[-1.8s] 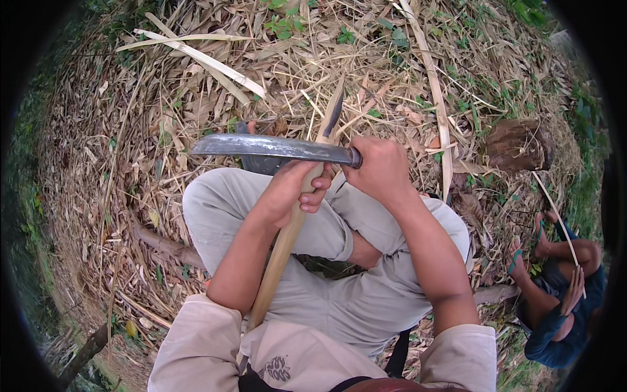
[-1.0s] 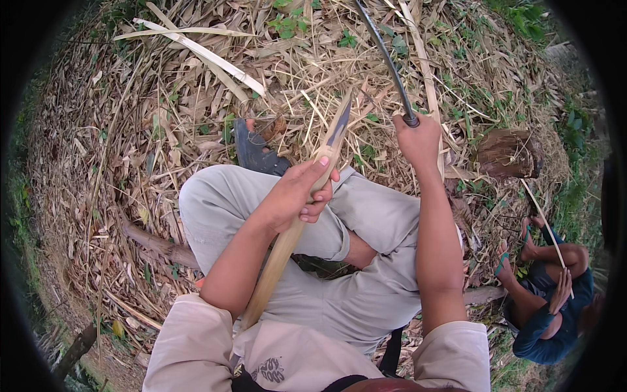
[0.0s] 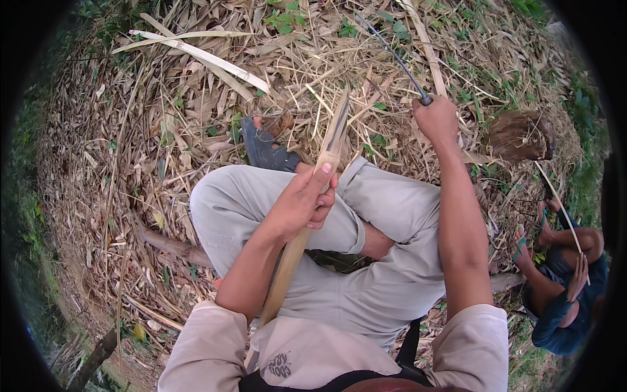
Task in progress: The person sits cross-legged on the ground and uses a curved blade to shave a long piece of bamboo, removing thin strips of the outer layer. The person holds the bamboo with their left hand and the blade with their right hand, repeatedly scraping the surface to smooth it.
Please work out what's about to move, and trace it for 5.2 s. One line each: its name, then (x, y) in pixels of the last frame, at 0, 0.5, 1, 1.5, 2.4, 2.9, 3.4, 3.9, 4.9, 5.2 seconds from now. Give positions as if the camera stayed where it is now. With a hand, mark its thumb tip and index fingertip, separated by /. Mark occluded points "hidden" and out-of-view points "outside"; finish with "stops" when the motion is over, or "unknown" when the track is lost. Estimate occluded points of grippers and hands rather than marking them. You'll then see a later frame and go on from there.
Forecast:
curved machete: (399, 62) (285, 143) (306, 125) (287, 146) (286, 148) (301, 119) (303, 109) (300, 137) (282, 151) (370, 71)
long tapered bamboo slat: (299, 233) (302, 224) (300, 225) (301, 231) (300, 232) (301, 228) (300, 225) (302, 233) (300, 226) (310, 246)
left hand: (327, 159)/(333, 182) (334, 150)/(337, 169) (329, 151)/(334, 169) (330, 156)/(333, 175) (330, 159)/(332, 175) (328, 157)/(331, 173) (331, 161)/(332, 177) (330, 165)/(330, 179) (328, 156)/(336, 169) (337, 172)/(344, 187)
right hand: (410, 105)/(417, 113) (350, 151)/(362, 151) (364, 140)/(373, 137) (348, 151)/(357, 148) (348, 153)/(358, 151) (357, 144)/(368, 143) (362, 137)/(370, 134) (356, 139)/(369, 138) (344, 155)/(355, 152) (381, 114)/(392, 119)

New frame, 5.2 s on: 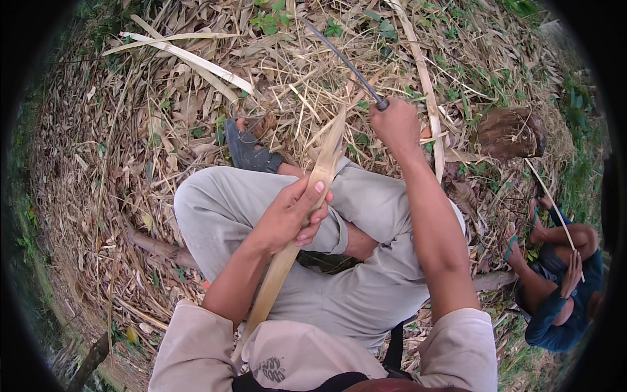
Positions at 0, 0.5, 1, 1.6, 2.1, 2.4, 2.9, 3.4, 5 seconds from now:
curved machete: (353, 70) (271, 139) (270, 156) (273, 141) (327, 73) (310, 82) (264, 141) (301, 87) (279, 130)
long tapered bamboo slat: (291, 247) (281, 234) (285, 235) (284, 238) (289, 241) (284, 235) (280, 232) (285, 242) (282, 233)
left hand: (316, 172)/(325, 187) (309, 156)/(319, 172) (310, 161)/(316, 178) (312, 165)/(318, 182) (316, 168)/(324, 186) (315, 161)/(319, 180) (323, 171)/(317, 179) (323, 180)/(318, 190) (312, 164)/(311, 181)
right hand: (364, 113)/(376, 117) (333, 151)/(345, 150) (335, 147)/(347, 148) (336, 142)/(347, 140) (358, 114)/(368, 119) (348, 123)/(361, 130) (328, 145)/(340, 143) (345, 125)/(357, 128) (342, 143)/(351, 139)

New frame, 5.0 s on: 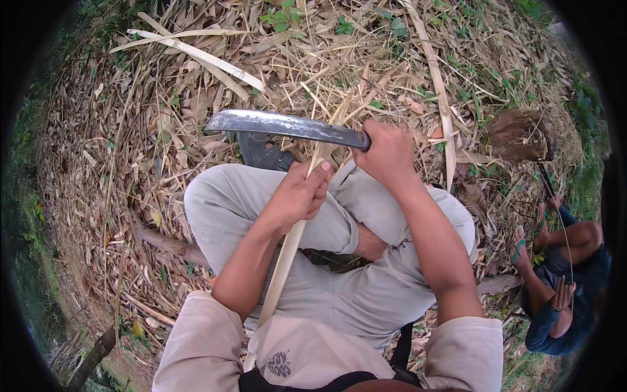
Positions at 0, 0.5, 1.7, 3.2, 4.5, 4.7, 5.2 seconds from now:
curved machete: (294, 126) (305, 104) (307, 96) (294, 107) (342, 71) (342, 60) (354, 57)
long tapered bamboo slat: (296, 231) (297, 230) (297, 240) (295, 238) (302, 228) (297, 230) (313, 250)
left hand: (328, 163)/(326, 180) (327, 164)/(326, 180) (330, 172)/(327, 196) (324, 159)/(323, 179) (337, 166)/(333, 170) (331, 166)/(326, 170) (354, 185)/(346, 190)
right hand: (358, 142)/(367, 138) (360, 131)/(371, 130) (359, 129)/(371, 132) (350, 132)/(363, 134) (364, 120)/(373, 128) (363, 119)/(373, 128) (379, 104)/(384, 110)

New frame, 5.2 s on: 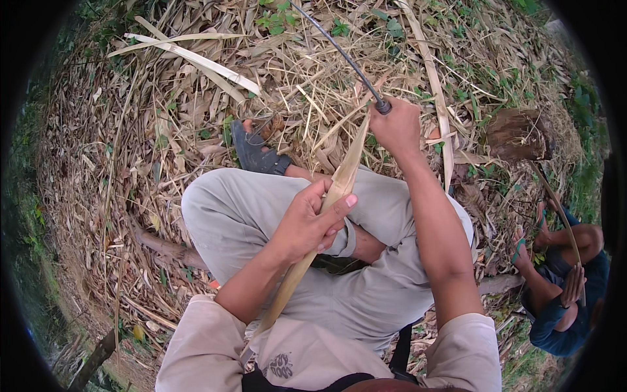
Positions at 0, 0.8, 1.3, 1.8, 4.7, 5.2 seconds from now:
curved machete: (349, 60) (274, 158) (270, 172) (288, 121) (397, 59) (370, 50)
long tapered bamboo slat: (309, 255) (292, 237) (287, 237) (290, 238) hidden outside
left hand: (349, 190)/(342, 195) (316, 163)/(324, 173) (306, 162)/(315, 174) (308, 162)/(320, 179) unknown
right hand: (375, 107)/(380, 114) (337, 165)/(345, 163) (333, 167)/(343, 165) (344, 139)/(355, 142) (378, 93)/(375, 106) (368, 93)/(367, 111)

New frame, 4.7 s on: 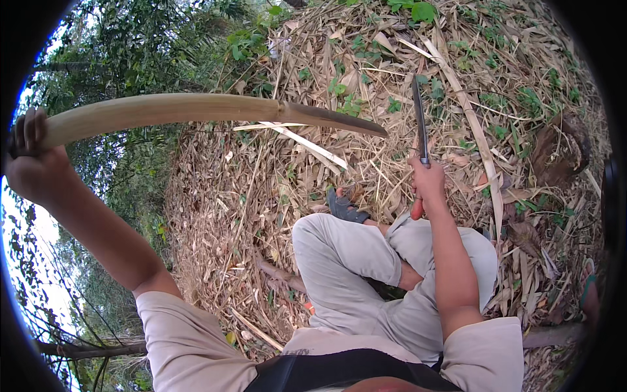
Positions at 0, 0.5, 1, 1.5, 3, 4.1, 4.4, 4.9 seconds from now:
curved machete: (421, 127) (400, 127) (369, 163) (322, 187) (332, 190) (364, 171) (325, 199) (383, 153)
long tapered bamboo slat: (196, 107) (254, 161) (243, 223) (263, 229) (287, 239) (293, 238) (290, 236) (277, 234)
right hand: (413, 160)/(414, 170) (402, 162)/(407, 175) (382, 196)/(392, 197) (340, 223)/(349, 226) (355, 226)/(363, 225) (375, 207)/(382, 206) (368, 210)/(376, 209) (396, 181)/(405, 181)

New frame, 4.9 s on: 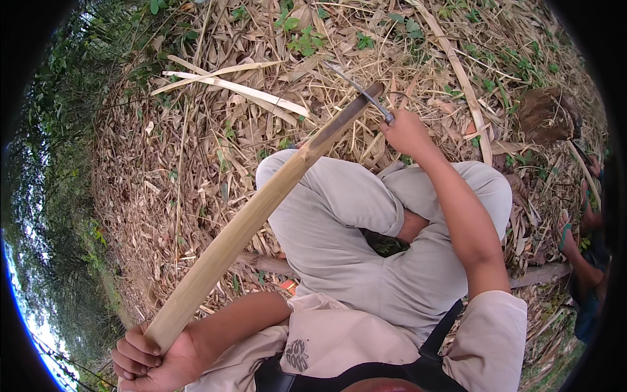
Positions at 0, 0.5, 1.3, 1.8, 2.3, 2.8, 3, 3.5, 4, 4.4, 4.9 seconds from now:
curved machete: (363, 93) (288, 173) (263, 251) (309, 164) (282, 225) (311, 163) (305, 176) (293, 186) (351, 128) (315, 150) (318, 140)
long tapered bamboo slat: (249, 220) (232, 239) (245, 273) (258, 261) (262, 259) (262, 259) (263, 258) (267, 254) (263, 256) (251, 248) (226, 241)
left hand: (119, 382)/(137, 375) outside/(134, 382) outside outside outside outside outside outside outside outside/(156, 383) (130, 372)/(137, 349)
right hand: (382, 127)/(391, 126) (330, 226)/(347, 212) (332, 243)/(351, 230) (348, 202)/(370, 200) (345, 227)/(366, 217) (350, 194)/(369, 196) (353, 210)/(372, 205) (341, 228)/(367, 220) (368, 173)/(386, 179) (347, 182)/(364, 184) (343, 181)/(351, 189)

